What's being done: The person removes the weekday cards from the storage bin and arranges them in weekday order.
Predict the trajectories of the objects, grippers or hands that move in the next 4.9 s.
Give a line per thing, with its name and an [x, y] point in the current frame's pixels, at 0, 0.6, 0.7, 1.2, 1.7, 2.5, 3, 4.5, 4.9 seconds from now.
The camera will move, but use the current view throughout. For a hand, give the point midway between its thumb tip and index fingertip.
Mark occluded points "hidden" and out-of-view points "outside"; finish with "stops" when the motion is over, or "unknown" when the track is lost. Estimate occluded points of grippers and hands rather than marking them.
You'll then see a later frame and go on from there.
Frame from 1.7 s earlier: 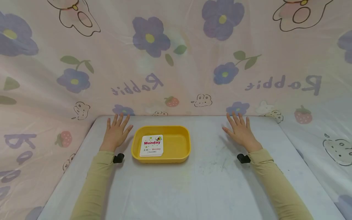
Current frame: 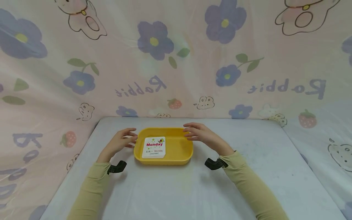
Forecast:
right hand: [186, 128] [172, 132] [170, 132] [166, 133] [165, 135] [164, 135] [163, 137] [162, 141] [164, 140]

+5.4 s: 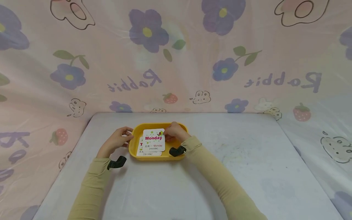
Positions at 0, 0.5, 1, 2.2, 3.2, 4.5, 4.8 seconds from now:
white Monday card: [154, 141] [157, 140] [165, 133] [204, 122] [203, 128] [200, 128] [200, 128]
right hand: [164, 134] [167, 133] [175, 125] [214, 118] [213, 124] [211, 125] [211, 125]

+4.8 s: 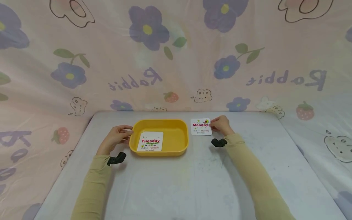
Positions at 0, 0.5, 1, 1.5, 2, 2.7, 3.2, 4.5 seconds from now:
right hand: [212, 124] [212, 124] [212, 126] [212, 125] [211, 121] [205, 114] [192, 114] [168, 125]

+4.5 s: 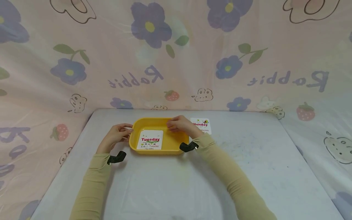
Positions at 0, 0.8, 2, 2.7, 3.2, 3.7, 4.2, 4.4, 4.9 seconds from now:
right hand: [168, 124] [166, 127] [160, 129] [159, 133] [158, 134] [159, 134] [160, 133] [162, 132] [165, 130]

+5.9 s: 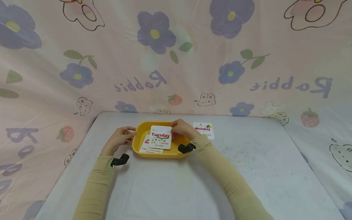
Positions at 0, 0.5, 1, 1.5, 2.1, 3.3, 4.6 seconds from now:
white Tuesday card: [161, 137] [169, 130] [197, 124] [216, 126] [225, 130] stops
right hand: [171, 131] [179, 124] [207, 117] [226, 121] [235, 125] [235, 128] [236, 125]

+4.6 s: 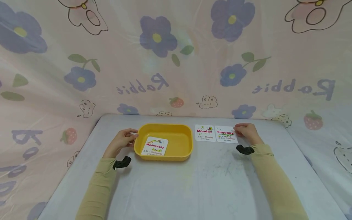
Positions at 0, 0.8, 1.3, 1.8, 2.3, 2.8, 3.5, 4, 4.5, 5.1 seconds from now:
right hand: [238, 127] [218, 121] [201, 123] [184, 123] [175, 127] [170, 131] [170, 134] [168, 136] [166, 138] [164, 141]

